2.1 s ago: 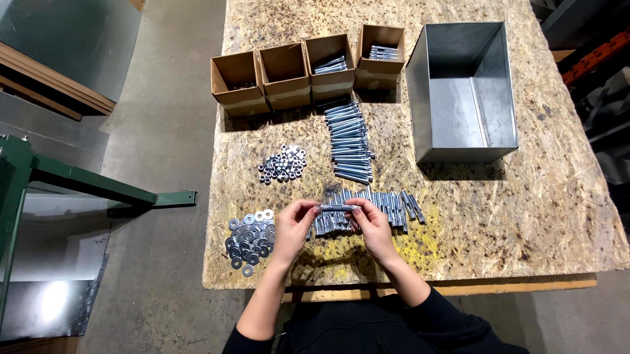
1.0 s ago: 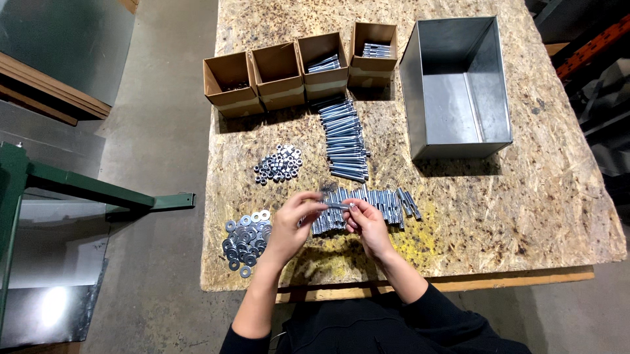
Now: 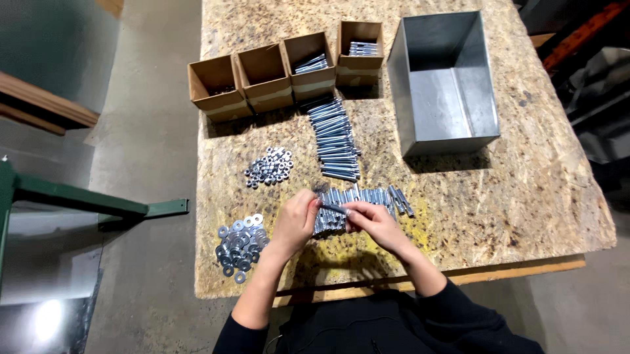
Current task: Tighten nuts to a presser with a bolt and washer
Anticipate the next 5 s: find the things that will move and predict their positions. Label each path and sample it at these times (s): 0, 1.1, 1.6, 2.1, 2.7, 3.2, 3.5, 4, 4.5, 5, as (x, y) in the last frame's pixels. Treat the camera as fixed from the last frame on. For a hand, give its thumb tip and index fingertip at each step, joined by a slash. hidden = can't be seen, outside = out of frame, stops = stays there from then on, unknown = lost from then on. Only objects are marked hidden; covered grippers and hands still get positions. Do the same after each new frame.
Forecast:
steel bolt with sleeve and nut: (334, 208) (420, 76) (417, 74) (412, 78) stops
right hand: (350, 208)/(340, 205) (417, 84)/(423, 87) (416, 78)/(426, 73) (423, 82)/(424, 82) (382, 148)/(380, 146) (346, 148)/(350, 137) (349, 143)/(350, 139) (351, 143)/(351, 140) (345, 146)/(348, 137) (355, 143)/(354, 141)

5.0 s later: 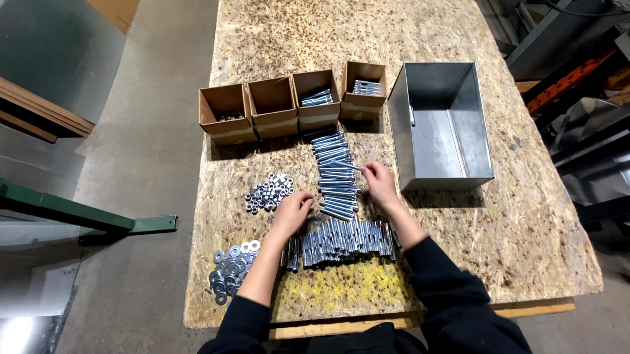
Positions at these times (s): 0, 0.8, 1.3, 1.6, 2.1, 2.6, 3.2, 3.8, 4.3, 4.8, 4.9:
long steel bolt: (348, 166) (349, 237) (339, 234) (334, 226) (339, 221) (337, 219) (333, 219) (329, 234) (324, 232) (331, 227) (331, 226)
steel sleeve tube: hidden (285, 244) (282, 244) (283, 234) (285, 234) (295, 229) (301, 224) (326, 235) (326, 232) (333, 227) (333, 226)
left hand: (313, 203)/(316, 201) (287, 256)/(283, 253) (281, 250)/(283, 240) (282, 238)/(277, 217) (285, 237)/(284, 211) (294, 234)/(300, 219) (302, 232)/(302, 218) (316, 243)/(319, 232) (279, 222)/(286, 222) (257, 218)/(253, 207) (257, 221)/(253, 210)
right hand: (357, 173)/(356, 171) (365, 246)/(360, 244) (357, 242)/(352, 239) (351, 233)/(347, 231) (356, 227)/(352, 224) (357, 221)/(354, 218) (355, 221)/(352, 217) (342, 232)/(337, 227) (338, 235)/(331, 231) (348, 228)/(340, 224) (348, 227)/(340, 224)

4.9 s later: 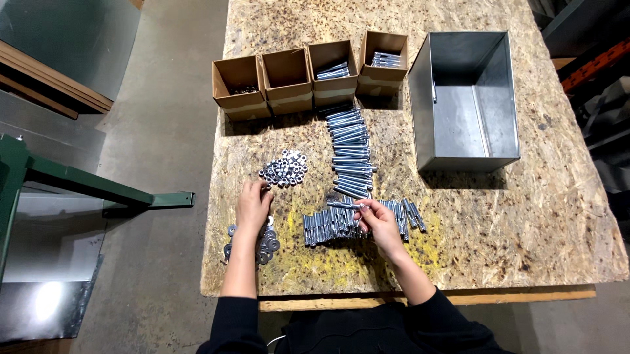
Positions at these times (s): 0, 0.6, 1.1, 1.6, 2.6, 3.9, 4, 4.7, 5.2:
long steel bolt: (345, 206) (337, 212) (337, 213) (333, 206) (314, 200) (305, 216) (304, 218) (310, 213) (315, 211)
steel sleeve tube: (348, 206) (339, 212) (339, 213) (335, 206) (316, 200) (305, 216) (304, 218) (311, 213) (316, 211)
small steel nut: hidden hidden hidden hidden (263, 181) (289, 213) (289, 215) (295, 210) (301, 207)
left hand: (272, 198)/(267, 187) (272, 219)/(265, 218) (277, 214)/(267, 213) (312, 212)/(313, 201) (268, 189)/(264, 184) (291, 204)/(288, 228) (289, 204)/(287, 230) (295, 218)/(300, 207) (300, 210)/(304, 205)
right hand: (363, 207)/(355, 204) (356, 212)/(348, 208) (355, 212)/(347, 208) (351, 209)/(343, 204) (335, 205)/(328, 200) (328, 215)/(320, 210) (327, 215)/(320, 211) (335, 212)/(327, 208) (337, 212)/(329, 207)

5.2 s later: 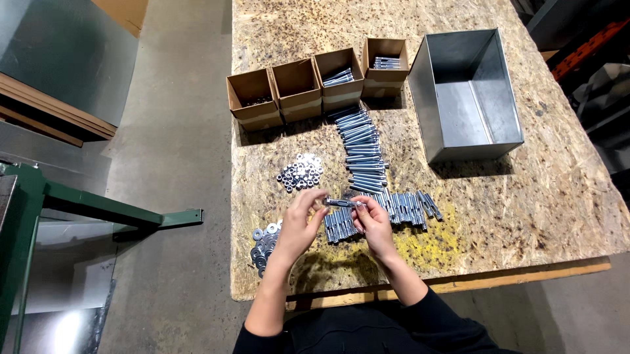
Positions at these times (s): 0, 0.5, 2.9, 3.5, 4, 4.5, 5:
long steel bolt: (341, 204) (346, 205) (442, 86) stops
steel sleeve tube: (342, 204) (346, 205) (442, 86) stops
left hand: (326, 204)/(328, 200) (330, 203)/(327, 215) (317, 200)/(324, 200) (317, 205)/(320, 205) (336, 197)/(337, 192) (346, 170)/(343, 167) (351, 178)/(344, 170)
right hand: (359, 205)/(350, 202) (364, 203)/(357, 202) (446, 95)/(451, 92) (421, 162)/(419, 156) (430, 204)/(429, 198) (433, 214)/(436, 208) (435, 214)/(436, 209)

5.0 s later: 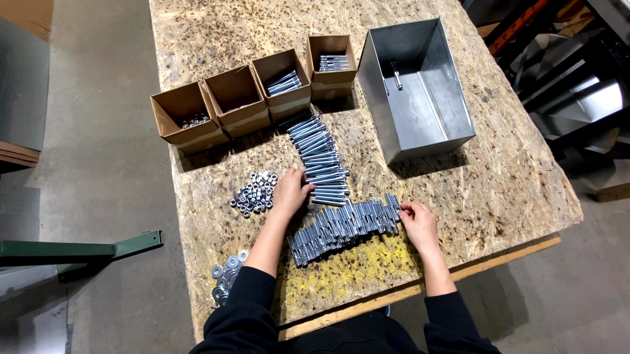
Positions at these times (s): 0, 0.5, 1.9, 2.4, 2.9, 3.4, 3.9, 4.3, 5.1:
long steel bolt: (323, 185) (325, 180) (279, 255) (289, 254) (295, 238) (298, 232) (293, 242) (289, 255) (293, 254)
steel sleeve tube: (396, 205) (399, 204) (303, 247) (293, 251) (297, 237) (298, 231) (294, 243) (290, 256) (294, 255)
left hand: (313, 189)/(305, 182) (311, 184)/(309, 185) (290, 255)/(289, 249) (275, 235)/(283, 223) (279, 242)/(289, 237) (297, 255)/(290, 254) (233, 265)/(227, 257) (237, 255)/(231, 253) (252, 227)/(254, 219)
right hand: (401, 213)/(402, 208) (399, 214)/(402, 210) (315, 250)/(308, 243) (296, 250)/(291, 243) (296, 242)/(293, 234) (294, 236)/(286, 231) (295, 249)/(289, 242) (295, 265)/(287, 256) (300, 265)/(293, 253)

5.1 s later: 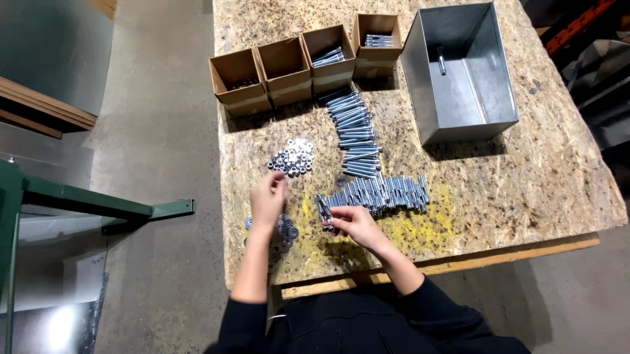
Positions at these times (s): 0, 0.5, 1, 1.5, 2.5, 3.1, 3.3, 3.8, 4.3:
small steel nut: hidden (278, 171) (289, 174) (315, 201) (318, 203) (321, 201) (320, 200) (322, 205) (323, 205)
left hand: (288, 185)/(291, 178) (284, 180)/(279, 175) (292, 178)/(289, 177) (319, 199)/(313, 200) (318, 203)/(321, 198) (320, 197)/(320, 182) (311, 189)/(315, 179) (327, 198)/(312, 208) (325, 197)/(317, 208)

